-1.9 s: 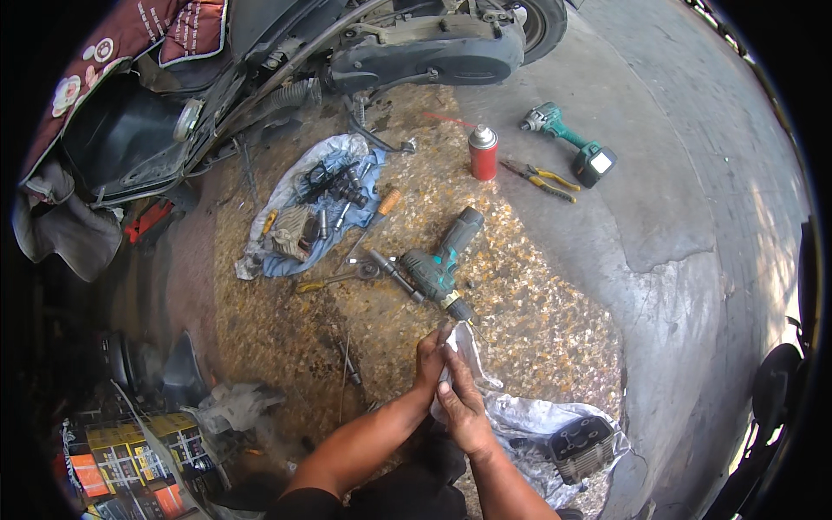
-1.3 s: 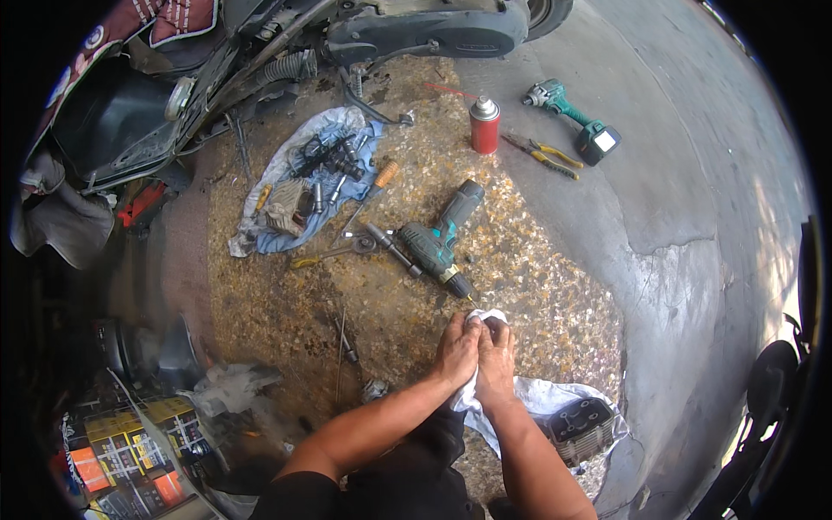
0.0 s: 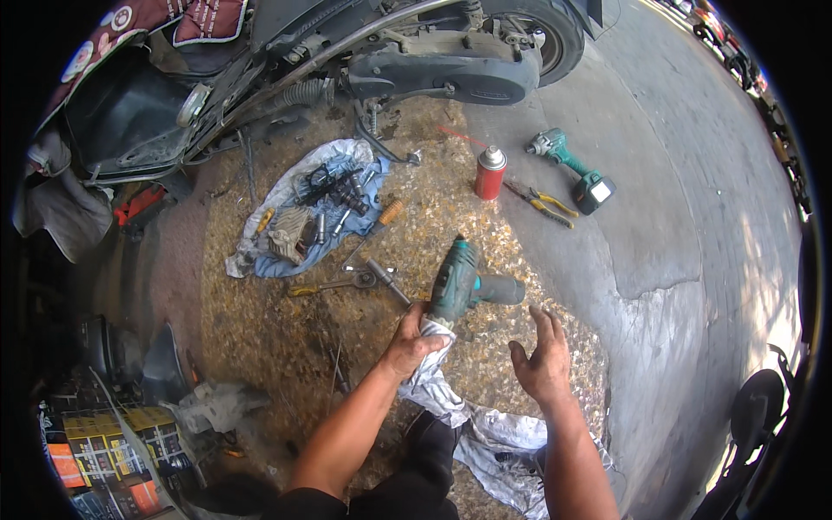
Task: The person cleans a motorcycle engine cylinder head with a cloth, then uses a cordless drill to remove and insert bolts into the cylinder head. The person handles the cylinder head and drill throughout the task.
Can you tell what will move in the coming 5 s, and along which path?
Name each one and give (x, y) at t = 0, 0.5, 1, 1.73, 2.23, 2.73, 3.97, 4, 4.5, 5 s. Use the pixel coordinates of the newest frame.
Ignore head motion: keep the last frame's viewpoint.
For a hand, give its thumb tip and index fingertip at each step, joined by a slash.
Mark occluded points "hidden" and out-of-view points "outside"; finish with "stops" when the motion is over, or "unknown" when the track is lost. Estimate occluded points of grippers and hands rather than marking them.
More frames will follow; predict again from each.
dark teal cordless drill: (460, 281) (545, 415) (494, 426) (511, 435) (519, 437) (580, 424) hidden hidden hidden hidden
stained white cloth: (478, 432) (490, 448) (536, 436) (462, 420) (471, 425) (471, 425) hidden hidden hidden hidden
left hand: (444, 340)/(444, 309) (435, 396)/(433, 362) (461, 338)/(472, 338) (424, 354)/(428, 365) (408, 384)/(402, 374) (398, 415)/(391, 408) (104, 413)/(106, 416) (102, 401)/(106, 404) (93, 392)/(96, 396) (40, 270)/(41, 272)
right hand: (514, 346)/(533, 308) (524, 439)/(533, 417) (462, 450)/(471, 440) (482, 458)/(489, 441) (491, 459)/(499, 441) (556, 461)/(560, 440) (121, 171)/(143, 154) (117, 174)/(137, 158) (81, 217)/(90, 208) (73, 225)/(79, 218)

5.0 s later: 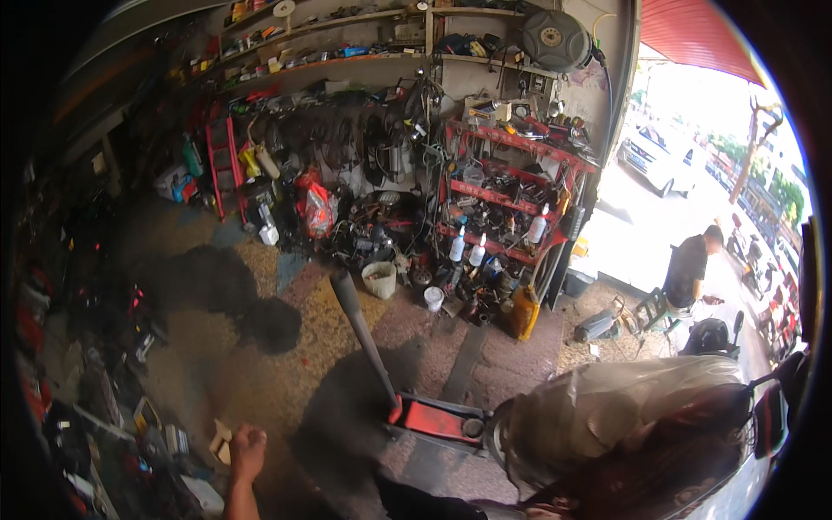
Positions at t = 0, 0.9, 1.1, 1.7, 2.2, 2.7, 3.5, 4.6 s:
left hand: (261, 435)/(259, 436) (229, 292)/(228, 295) (272, 258)/(271, 260) (450, 134)/(448, 130) (469, 125)/(466, 117) (487, 133)/(492, 135) (491, 111)/(491, 109) (441, 192)/(442, 193)
right hand: (485, 503)/(490, 497) (381, 381)/(389, 385) (394, 365)/(400, 369) (437, 300)/(441, 305) (447, 301)/(450, 307) (432, 333)/(436, 339) (446, 322)/(453, 324) (362, 224)/(369, 231)

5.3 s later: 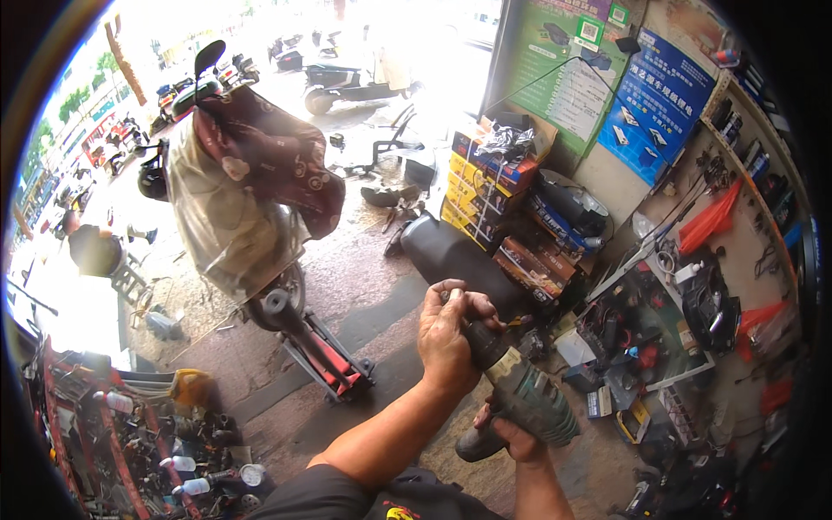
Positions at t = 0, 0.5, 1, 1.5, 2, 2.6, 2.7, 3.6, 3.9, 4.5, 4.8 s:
dark teal cordless drill: (523, 394) (498, 231) (410, 162) (364, 136) (355, 120) (375, 99) (378, 98) (368, 85) (366, 82) (353, 87) (336, 105)
small wire brush bit: hidden hidden (348, 132) (334, 127) (338, 113) (361, 101) (363, 101) (354, 92) (351, 90) (346, 102) (327, 120)
left hand: (458, 292)/(460, 287) (441, 168)/(443, 167) (354, 127)/(353, 126) (346, 116)/(347, 120) (346, 105)/(345, 108) (334, 122)/(335, 127) (326, 122)/(327, 128) (311, 109)/(309, 114) (319, 106)/(318, 110) (374, 139)/(376, 143) (336, 147)/(338, 150)
right hand: (495, 420)/(490, 393) (477, 263)/(477, 253) (399, 196)/(397, 188) (358, 149)/(358, 141) (358, 125)/(359, 121) (370, 103)/(373, 103) (372, 103)/(376, 103) (367, 87)/(368, 88) (367, 84)/(366, 86) (357, 88)/(357, 90) (340, 105)/(340, 107)

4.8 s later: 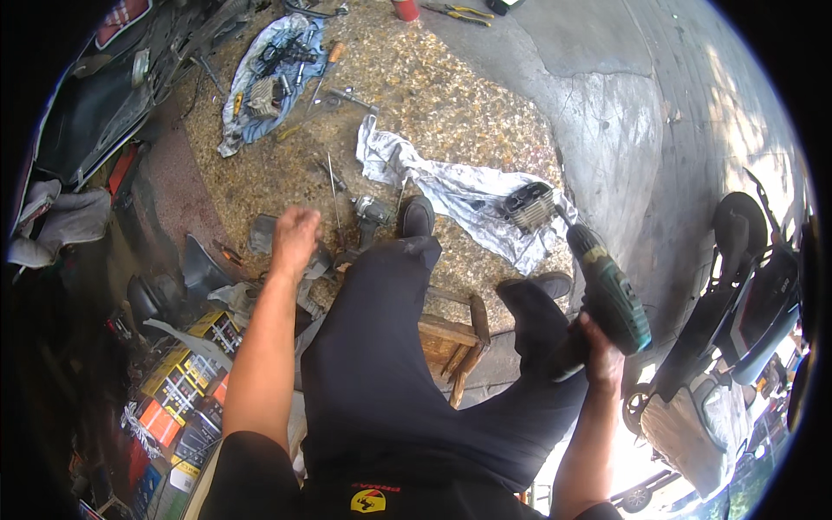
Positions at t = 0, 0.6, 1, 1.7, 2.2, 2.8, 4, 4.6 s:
dark teal cordless drill: (611, 296) (651, 285) (648, 328) (629, 341) (626, 337) (635, 286) (602, 228) (602, 230)
stained white cloth: (458, 192) (473, 195) (479, 201) (471, 195) stops
small wire brush bit: (563, 214) (641, 206) (661, 259) (641, 275) (637, 265) (637, 198) (558, 117) (557, 123)
small engine valve: hidden hidden hidden hidden hidden (616, 168) (547, 108) (546, 108)
left hand: (316, 212)/(316, 215) (445, 182)/(431, 170) (501, 268)/(501, 258) (518, 230)/(512, 219) (523, 236)/(515, 230) (603, 176)/(612, 177) (539, 116)/(548, 105) (539, 115)/(546, 105)
right hand: (582, 317)/(586, 306) (629, 289)/(641, 276) (627, 332)/(639, 317) (614, 344)/(619, 332) (609, 339)/(613, 326) (603, 292)/(614, 275) (562, 244)/(570, 229) (562, 246)/(570, 229)

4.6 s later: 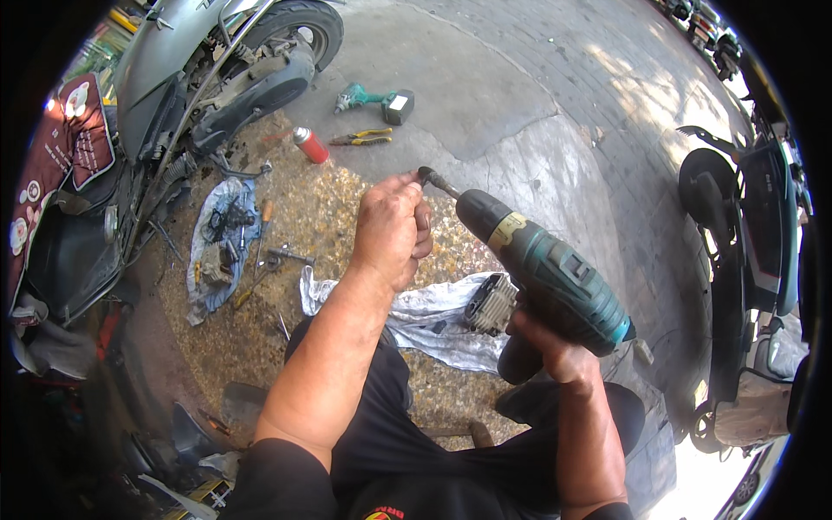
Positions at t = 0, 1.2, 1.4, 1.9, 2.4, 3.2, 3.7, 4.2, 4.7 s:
dark teal cordless drill: (553, 276) (552, 276) (555, 278) (554, 280) (561, 289) (544, 304) (547, 310) (547, 310) (636, 309)
small wire brush bit: (442, 185) (448, 179) (455, 180) (446, 185) (456, 209) (428, 222) (430, 224) (430, 223) (582, 215)
small engine valve: (424, 175) (433, 182) (425, 175) (431, 179) (430, 209) (397, 197) (390, 204) (392, 201) hidden
left hand: (416, 185)/(426, 175) (422, 189)/(433, 195) (417, 184)/(426, 191) (428, 193)/(426, 194) (418, 210)/(415, 207) (388, 155)/(408, 169) (369, 150)/(392, 178) (376, 145)/(401, 173) (445, 325)/(436, 325)
right hand: (512, 321)/(515, 297) (513, 319)/(516, 292) (517, 320)/(524, 292) (516, 325)/(520, 300) (528, 334)/(533, 310) (511, 353)/(512, 339) (515, 363)/(514, 337) (516, 356)/(521, 334) (604, 334)/(611, 304)

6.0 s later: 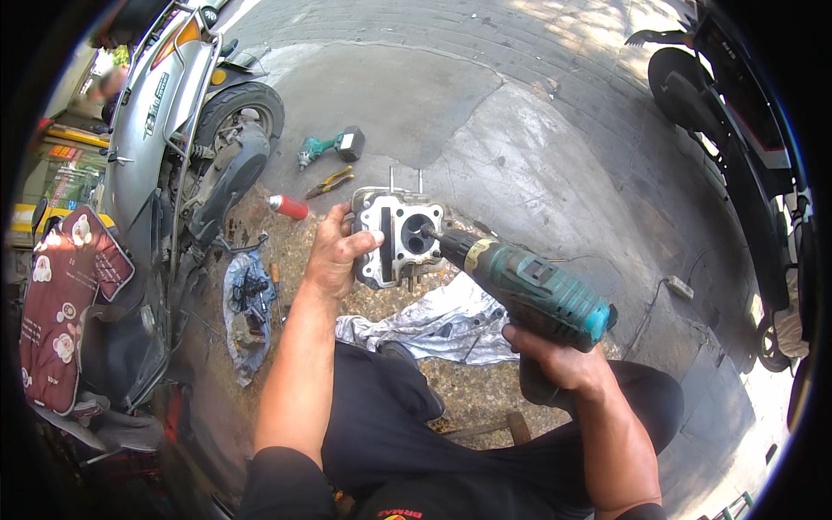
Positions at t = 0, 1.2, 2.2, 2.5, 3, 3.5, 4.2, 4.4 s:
dark teal cordless drill: (533, 289) (486, 295) (487, 300) (492, 303) (478, 320) (472, 299) (503, 285) (482, 303)
finned metal cylinder head: (397, 237) (379, 258) (385, 266) (385, 261) (388, 265) (400, 261) (383, 265) (384, 266)
small wire brush bit: (430, 233) hidden hidden (409, 255) hidden hidden (401, 252) hidden
left hand: (375, 237)/(366, 201) (380, 254)/(368, 227) (379, 259)/(368, 233) (368, 254)/(362, 233) (367, 258)/(365, 237) (376, 250)/(377, 234) (347, 257)/(363, 234) (360, 258)/(359, 234)
right hand: (505, 330)/(510, 300) (481, 327)/(479, 314) (464, 341)/(470, 323) (469, 338)/(470, 318) (489, 344)/(496, 319) (468, 336)/(472, 310) (481, 337)/(481, 324) (481, 338)/(480, 308)

